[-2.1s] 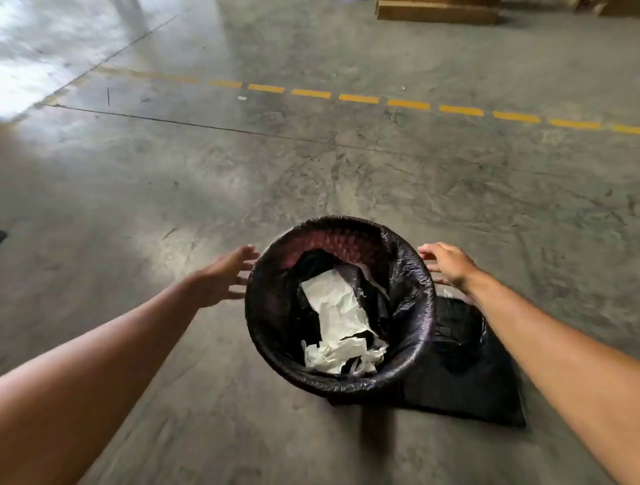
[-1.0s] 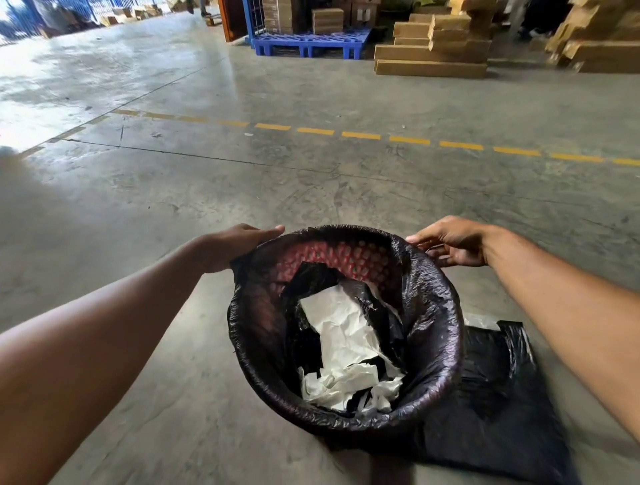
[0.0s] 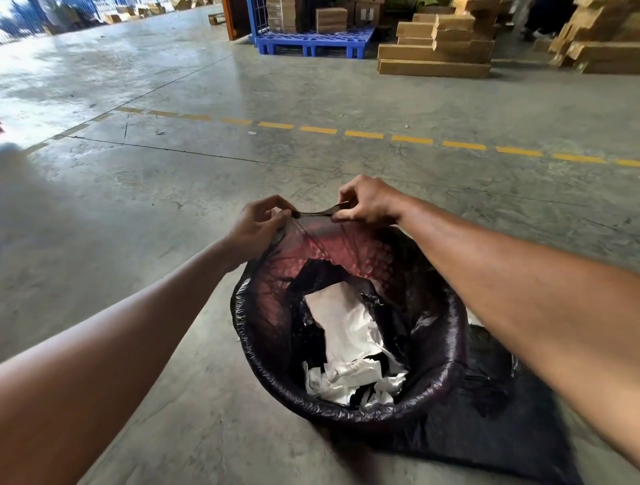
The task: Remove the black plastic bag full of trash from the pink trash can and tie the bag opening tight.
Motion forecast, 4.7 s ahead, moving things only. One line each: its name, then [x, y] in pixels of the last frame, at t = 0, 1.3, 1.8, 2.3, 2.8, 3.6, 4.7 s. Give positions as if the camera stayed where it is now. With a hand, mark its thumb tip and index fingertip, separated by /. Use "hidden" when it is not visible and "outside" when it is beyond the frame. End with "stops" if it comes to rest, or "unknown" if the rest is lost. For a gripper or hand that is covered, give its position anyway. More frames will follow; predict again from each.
black plastic bag full of trash: [348, 320] [352, 351] [355, 338] [354, 330] [364, 328] [349, 344] [347, 349]
left hand: [288, 212]/[295, 219] [208, 306]/[200, 305] [236, 212]/[252, 184] [228, 171]/[225, 179] [337, 210]/[324, 152] [370, 203]/[406, 218] [368, 245]/[361, 257]
right hand: [335, 218]/[342, 215] [533, 328]/[526, 326] [490, 213]/[476, 196] [500, 198]/[508, 202] [474, 192]/[478, 192] [405, 234]/[382, 208] [389, 242]/[379, 233]

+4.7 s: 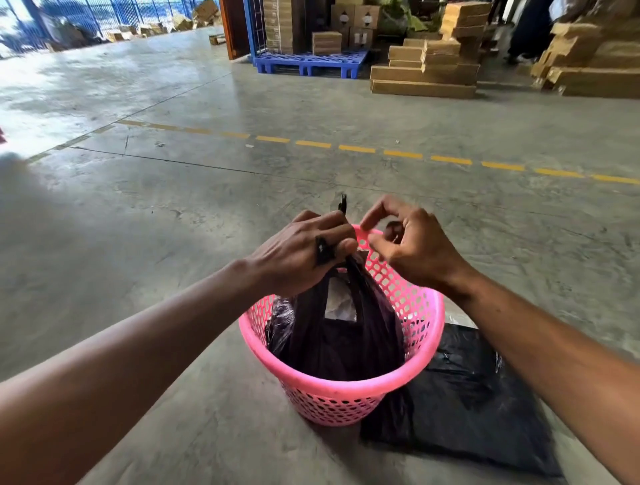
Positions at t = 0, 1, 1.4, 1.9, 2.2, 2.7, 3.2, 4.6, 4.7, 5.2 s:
black plastic bag full of trash: [335, 330] [336, 328] [335, 333] [334, 332] [336, 333] [335, 337] [334, 337] [337, 345] [335, 341] [328, 341]
left hand: [354, 238]/[348, 251] [288, 267]/[284, 275] [296, 298]/[299, 295] [309, 305]/[309, 288] [334, 281]/[313, 290] [300, 314]/[288, 315] [336, 275]/[335, 295] [333, 271]/[353, 279] [336, 267]/[349, 275] [324, 269]/[339, 265]
right hand: [373, 237]/[364, 229] [392, 275]/[404, 269] [373, 303]/[365, 278] [363, 290]/[357, 283] [364, 287]/[364, 283] [383, 306]/[378, 298] [387, 295]/[382, 295] [354, 318]/[350, 318] [354, 317]/[346, 316] [349, 302]/[342, 282]

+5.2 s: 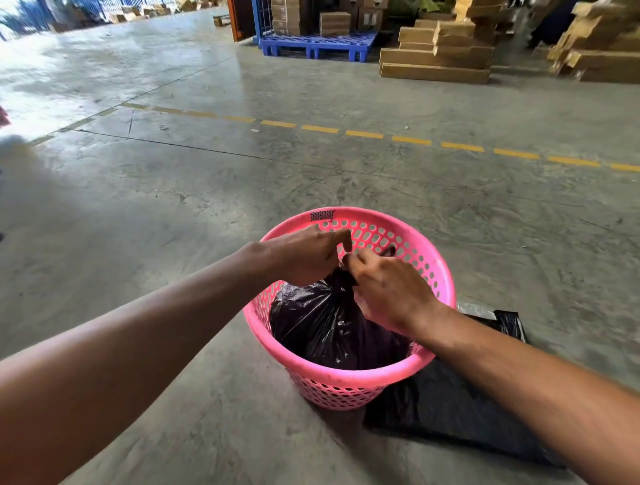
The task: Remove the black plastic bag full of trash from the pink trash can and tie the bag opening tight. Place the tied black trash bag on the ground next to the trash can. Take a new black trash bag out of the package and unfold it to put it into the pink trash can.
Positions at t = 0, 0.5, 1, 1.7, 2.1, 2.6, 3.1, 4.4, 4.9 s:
black plastic bag full of trash: [335, 325] [340, 320] [340, 319] [344, 294] [278, 142] [181, 265] [184, 333] stops
pink perforated trash can: [347, 308] [347, 308] [347, 308] [345, 313] [347, 313] [349, 309] [322, 295] stops
new empty black trash bag: [458, 400] [458, 400] [458, 400] [458, 400] [458, 400] [458, 400] [458, 400] [453, 374] [455, 375]
left hand: [331, 252]/[347, 249] [334, 271]/[334, 261] [327, 282]/[332, 265] [332, 228]/[335, 217] [197, 38]/[190, 41] [160, 213]/[150, 208] [241, 170]/[228, 154] [406, 385]/[374, 340] [393, 393]/[359, 373]
right hand: [357, 286]/[350, 266] [372, 273]/[369, 268] [386, 275]/[384, 258] [433, 257]/[426, 235] [435, 261]/[426, 241] [432, 261]/[424, 237] [442, 234]/[440, 240] [514, 432]/[539, 443] [532, 413]/[547, 423]

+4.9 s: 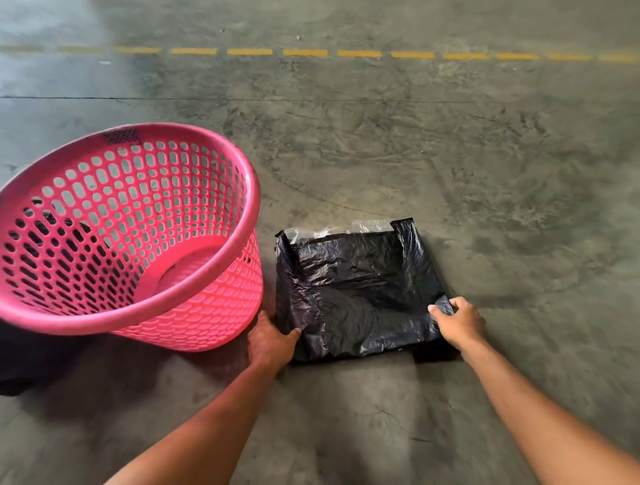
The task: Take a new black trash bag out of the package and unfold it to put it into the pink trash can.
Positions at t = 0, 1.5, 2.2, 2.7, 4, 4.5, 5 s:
new empty black trash bag: [358, 294] outside [83, 162] [102, 215] [122, 327] [107, 330] [119, 306]
right hand: [429, 308]/[441, 312] outside [196, 148]/[180, 129] [209, 165]/[189, 143] [218, 370]/[220, 340] [272, 305]/[269, 308] [264, 305]/[262, 230]

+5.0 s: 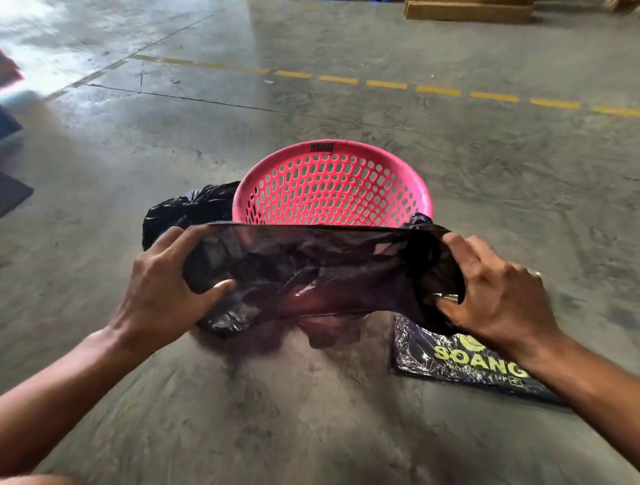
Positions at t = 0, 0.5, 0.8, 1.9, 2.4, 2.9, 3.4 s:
new empty black trash bag: [322, 272] [331, 229] [333, 221] [333, 231] [336, 239] [337, 240] [337, 222]
left hand: [234, 290]/[221, 234] [233, 239]/[224, 175] [231, 193]/[257, 175] [285, 150]/[282, 149] [278, 151]/[279, 154] [279, 165]/[284, 176] [252, 185]/[248, 191]
right hand: [431, 303]/[444, 243] [451, 250]/[449, 188] [439, 207]/[417, 189] [387, 149]/[390, 149] [381, 152]/[386, 156] [387, 174]/[384, 175] [433, 179]/[434, 202]

